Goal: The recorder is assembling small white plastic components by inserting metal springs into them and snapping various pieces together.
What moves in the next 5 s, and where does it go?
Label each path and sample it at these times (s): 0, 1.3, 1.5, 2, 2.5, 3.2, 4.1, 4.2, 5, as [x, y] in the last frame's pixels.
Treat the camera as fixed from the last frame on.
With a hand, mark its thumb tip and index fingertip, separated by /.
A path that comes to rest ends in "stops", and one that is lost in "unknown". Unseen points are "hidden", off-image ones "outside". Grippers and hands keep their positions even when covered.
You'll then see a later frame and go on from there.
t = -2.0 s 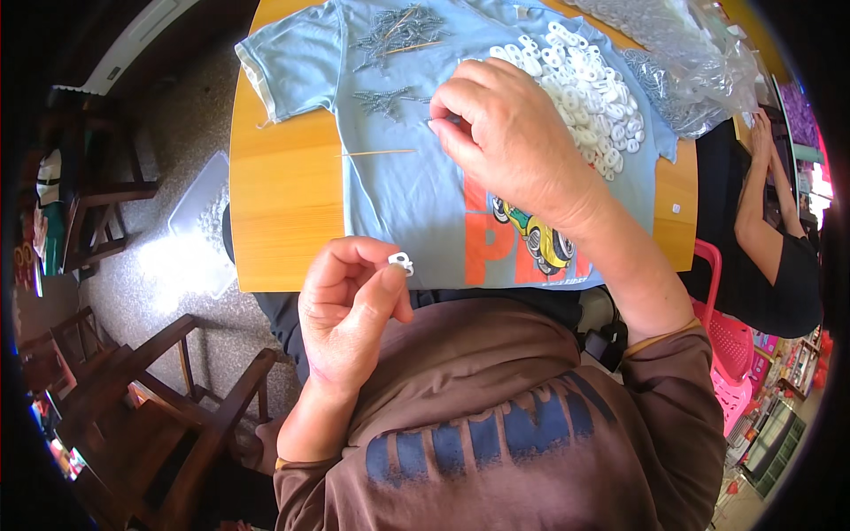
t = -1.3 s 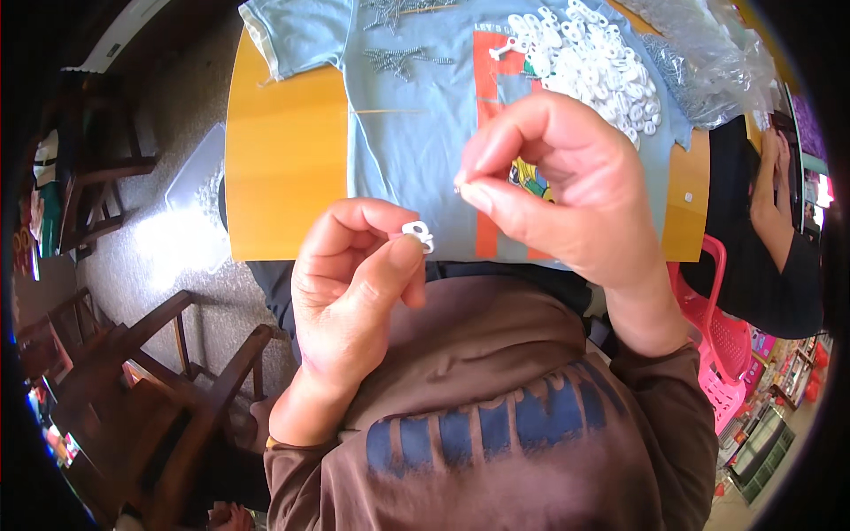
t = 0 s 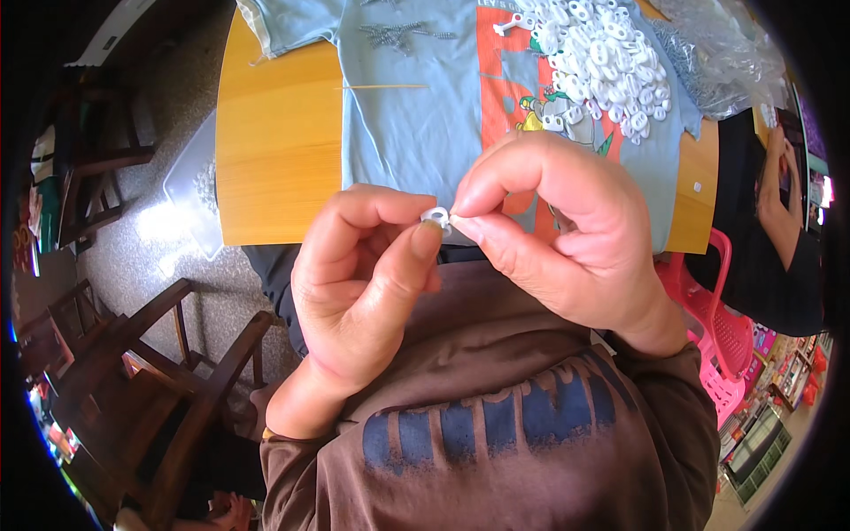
white plastic cord-lock plunger: [436, 219] [410, 223] [416, 223] [429, 223] [428, 276] [459, 386] [466, 368] stops
small metal spring: [450, 216] hidden hidden [444, 222] [445, 273] [485, 385] [487, 366] [483, 363] [482, 356]
white plastic cord-lock housing: hidden hidden hidden [655, 114] [636, 121] [526, 391] [493, 350] [489, 362] [510, 361]
left hand: [429, 239]/[421, 209] [405, 236]/[396, 219] [414, 237]/[406, 220] [423, 228]/[416, 215] [417, 286]/[411, 270] [444, 392]/[439, 376] [450, 378]/[454, 348] [449, 376]/[453, 348] [450, 373]/[444, 350]
right hand: [479, 223]/[474, 209] [445, 224]/[453, 208] [455, 228]/[467, 217] [649, 130]/[662, 121] [635, 127]/[650, 123] [551, 388]/[526, 361] [526, 347]/[508, 329] [516, 361]/[499, 343] [538, 367]/[518, 332]

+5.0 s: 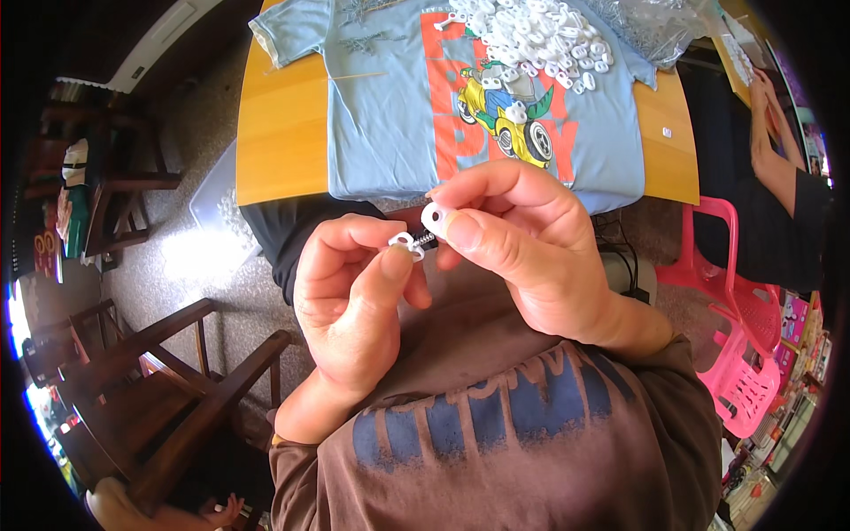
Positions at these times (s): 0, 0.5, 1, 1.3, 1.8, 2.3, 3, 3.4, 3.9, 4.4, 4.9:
white plastic cord-lock plunger: [405, 246] [413, 251] [435, 264] [442, 275] [433, 267] [427, 264] [438, 266] [440, 272] [431, 277] [424, 275] [435, 275]
white plastic cord-lock housing: [437, 220] [430, 241] [438, 245] [442, 257] [436, 247] [434, 245] [439, 247] [436, 255] [431, 269] [423, 267] [435, 267]
left hand: [394, 253]/[387, 232] [408, 268]/[399, 243] [416, 286]/[400, 211] [423, 300]/[408, 232] [419, 281]/[404, 227] [418, 279]/[400, 209] [425, 291]/[407, 222] [426, 297]/[399, 232] [425, 302]/[401, 249] [410, 293]/[395, 253] [422, 294]/[402, 247]
right hand: [466, 226]/[442, 197] [453, 255]/[439, 220] [445, 278]/[426, 217] [453, 286]/[427, 234] [465, 261]/[435, 227] [453, 269]/[430, 220] [456, 295]/[418, 222] [435, 305]/[414, 234] [430, 286]/[415, 251] [427, 286]/[410, 246] [429, 294]/[415, 244]

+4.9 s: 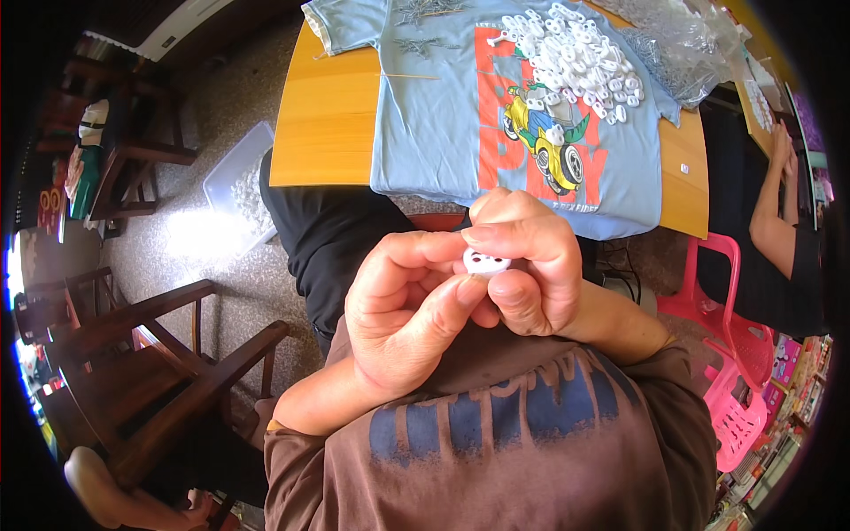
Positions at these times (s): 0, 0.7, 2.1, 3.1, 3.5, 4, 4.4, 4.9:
white plastic cord-lock plunger: [485, 268] [430, 226] hidden hidden hidden hidden hidden hidden
white plastic cord-lock housing: [486, 260] [433, 220] hidden hidden hidden hidden hidden hidden
white oval plastic piece: hidden hidden [634, 116] [662, 195] [589, 213] [630, 141] [609, 135] [603, 132]
left hand: [466, 286]/[455, 239] [413, 227]/[419, 207] [381, 170]/[386, 153] [562, 220]/[570, 191] [539, 227]/[538, 211] [517, 134]/[524, 122] [524, 117]/[522, 106] [519, 119]/[520, 113]
right hand: [478, 285]/[474, 236] [450, 250]/[441, 190] [624, 124]/[632, 117] [647, 188]/[630, 179] [581, 222]/[573, 216] [613, 154]/[624, 149] [601, 154]/[609, 147] [601, 157]/[607, 143]

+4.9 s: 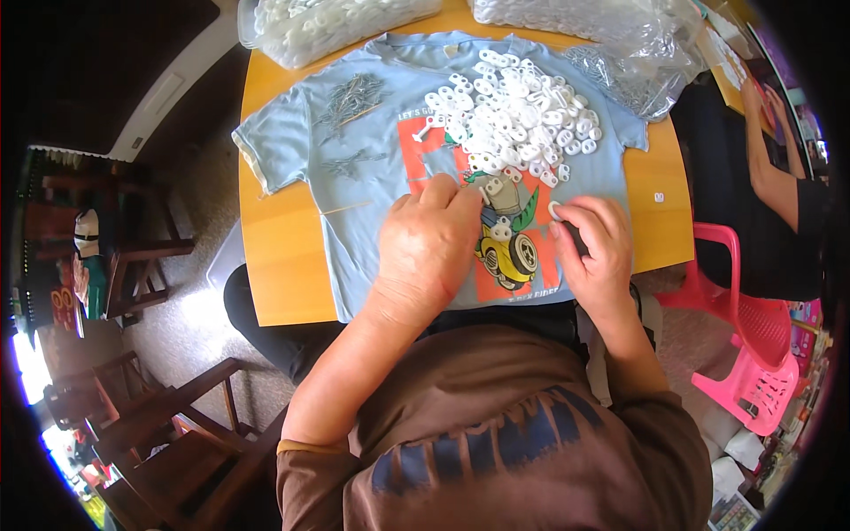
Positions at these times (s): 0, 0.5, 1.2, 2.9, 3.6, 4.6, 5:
small tangled metal springs: hidden hidden hidden [430, 231] [428, 230] [421, 258] [423, 261]
left hand: [467, 212]/[465, 208] [385, 173]/[382, 154] [418, 181]/[423, 160] [419, 242]/[417, 234] [408, 241]/[412, 231] [415, 271]/[407, 266] [412, 268]/[404, 265]
right hand: [562, 225]/[565, 212] [486, 215]/[491, 199] [493, 199]/[492, 193] [445, 239]/[435, 232] [453, 233]/[450, 226] [447, 259]/[439, 244] [445, 267]/[438, 251]

